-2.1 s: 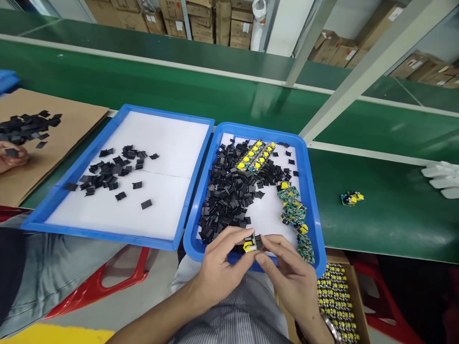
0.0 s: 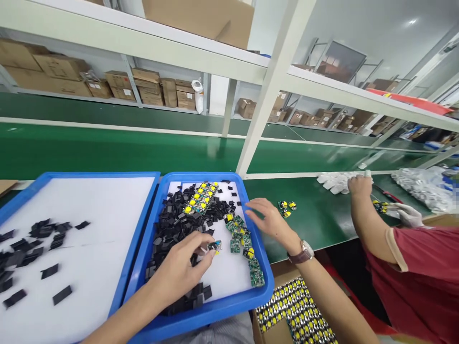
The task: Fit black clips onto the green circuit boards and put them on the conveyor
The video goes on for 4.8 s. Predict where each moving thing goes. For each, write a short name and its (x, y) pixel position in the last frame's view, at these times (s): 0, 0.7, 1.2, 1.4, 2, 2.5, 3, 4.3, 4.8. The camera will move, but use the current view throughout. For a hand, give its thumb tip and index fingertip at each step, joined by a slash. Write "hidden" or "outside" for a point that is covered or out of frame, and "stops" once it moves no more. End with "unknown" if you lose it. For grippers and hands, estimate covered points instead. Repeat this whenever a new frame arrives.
green circuit board with yellow transformer: (214, 247) (171, 284) (191, 272) (191, 270) (198, 280) (196, 293) (196, 294) (205, 292) (203, 296)
black plastic clip: hidden hidden (200, 278) (201, 276) (217, 274) (204, 297) (205, 292) (211, 288) (209, 289)
left hand: (210, 251)/(215, 245) (166, 285)/(176, 267) (195, 275)/(199, 289) (195, 274)/(202, 289) (200, 292)/(202, 267) (203, 302)/(201, 276) (202, 306)/(201, 278) (202, 308)/(205, 290) (203, 309)/(207, 292)
right hand: (249, 211)/(245, 205) (214, 236)/(212, 240) (209, 278)/(198, 276) (209, 282)/(205, 271) (223, 276)/(218, 272) (212, 297)/(206, 294) (211, 292)/(206, 290) (213, 297)/(208, 296) (212, 297)/(208, 301)

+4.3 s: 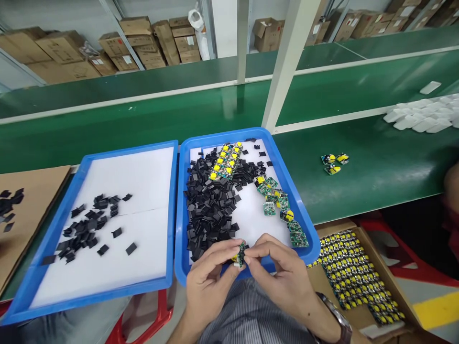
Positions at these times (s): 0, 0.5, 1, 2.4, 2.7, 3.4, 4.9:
green circuit board with yellow transformer: (240, 254) (238, 257) (238, 258) (229, 262) (231, 269) (328, 175) (332, 170)
black plastic clip: (246, 250) (244, 251) (243, 251) (237, 253) (237, 259) hidden hidden
left hand: (240, 265)/(240, 254) (240, 267)/(242, 256) (240, 264)/(241, 249) (237, 263)/(237, 246) (238, 267)/(238, 254) (259, 179)/(269, 171) (260, 228)/(268, 212)
right hand: (249, 258)/(244, 259) (248, 258)/(244, 262) (247, 254)/(245, 255) (243, 274)/(233, 262) (241, 274)/(237, 271) (313, 176)/(311, 171) (233, 203)/(217, 191)

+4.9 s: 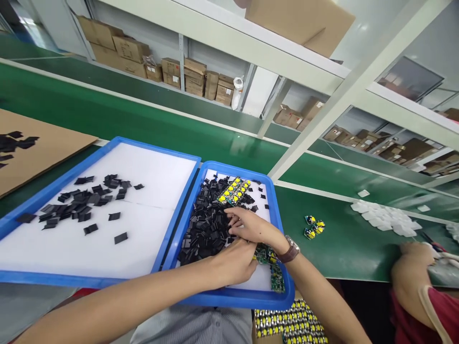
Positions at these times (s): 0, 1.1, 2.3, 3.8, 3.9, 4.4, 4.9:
green circuit board with yellow transformer: hidden (228, 267) (230, 271) (229, 292) (228, 285) (229, 271) (226, 274)
black plastic clip: hidden (242, 268) (236, 270) hidden hidden (233, 270) (227, 271)
left hand: (253, 259)/(264, 246) (227, 276)/(234, 251) (225, 281)/(236, 263) (229, 293)/(242, 279) (228, 288)/(241, 276) (227, 280)/(234, 261) (224, 280)/(234, 262)
right hand: (234, 228)/(224, 212) (244, 272)/(244, 257) (238, 274)/(237, 272) unknown

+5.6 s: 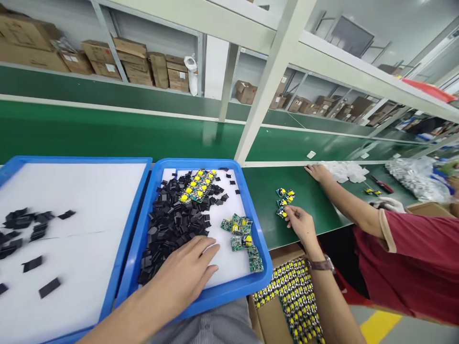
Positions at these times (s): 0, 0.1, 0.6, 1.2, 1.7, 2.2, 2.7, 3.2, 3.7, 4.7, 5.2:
green circuit board with yellow transformer: (227, 226) (227, 226) (188, 244) (177, 285) (192, 280) (204, 274) (203, 277) (203, 281) (203, 284) (196, 294) (203, 296)
black plastic clip: hidden hidden hidden (203, 276) (210, 271) (211, 273) (209, 277) (209, 278) (209, 281) (207, 288) (216, 287)
left hand: (213, 262)/(221, 248) (216, 249)/(226, 237) (189, 250)/(198, 232) (178, 295)/(184, 267) (190, 292)/(193, 266) (202, 291)/(203, 264) (208, 293)/(204, 269) (210, 296)/(208, 273) (204, 293)/(208, 271) (202, 297)/(206, 278) (207, 302)/(211, 277)
right hand: (285, 203)/(285, 209) (284, 201)/(283, 205) (217, 277)/(213, 276) (210, 277)/(199, 274) (217, 271)/(204, 265) (218, 279)/(211, 268) (215, 282)/(209, 276) (214, 284)/(208, 288) (213, 284)/(208, 279) (209, 283)/(206, 287) (217, 286)/(217, 282)

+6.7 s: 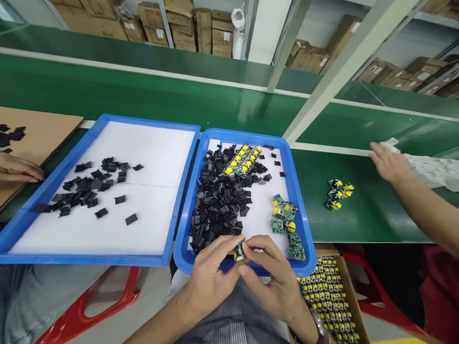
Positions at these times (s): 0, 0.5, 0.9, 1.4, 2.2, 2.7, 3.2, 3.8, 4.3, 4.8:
green circuit board with yellow transformer: (240, 251) (323, 215) (328, 199) (309, 195) (334, 188) (337, 191) stops
green circuit board with yellow transformer: (278, 225) (278, 225) (277, 221) (232, 220) (215, 244) (217, 236) (218, 226) (223, 230) (237, 239) (239, 243)
black plastic clip: hidden hidden hidden hidden hidden hidden (243, 208) (249, 214) (243, 238) (245, 243)
left hand: (240, 257)/(245, 240) (250, 216)/(256, 197) (277, 213)/(280, 215) (231, 216)/(228, 215) (215, 245)/(217, 236) (219, 244)/(222, 223) (222, 237)/(226, 220) (226, 242)/(224, 219) (238, 249)/(238, 232) (237, 251)/(244, 235)
right hand: (244, 268)/(239, 250) (324, 218)/(318, 213) (334, 191)/(327, 192) (264, 214)/(260, 210) (323, 186)/(319, 185) (244, 206)/(245, 209) (249, 207)/(246, 209) (255, 215)/(252, 216) (247, 241)/(244, 239) (248, 246)/(247, 246)

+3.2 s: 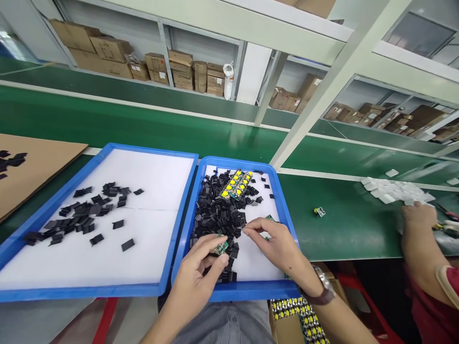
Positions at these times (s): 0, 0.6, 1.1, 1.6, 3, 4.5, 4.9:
green circuit board with yellow transformer: (220, 246) (225, 249) (238, 258) (240, 263) (241, 267) (235, 267) (260, 255)
black plastic clip: (242, 228) (248, 233) (244, 257) (245, 262) (245, 266) (238, 264) (261, 252)
left hand: (224, 255)/(228, 240) (228, 261)/(225, 239) (239, 269)/(239, 252) (238, 272)/(245, 254) (238, 276)/(245, 257) (234, 273)/(239, 255) (253, 271)/(259, 247)
right hand: (247, 227)/(245, 229) (253, 234)/(250, 235) (247, 259)/(244, 257) (248, 265)/(247, 265) (250, 269)/(247, 273) (243, 279)/(236, 262) (266, 260)/(265, 251)

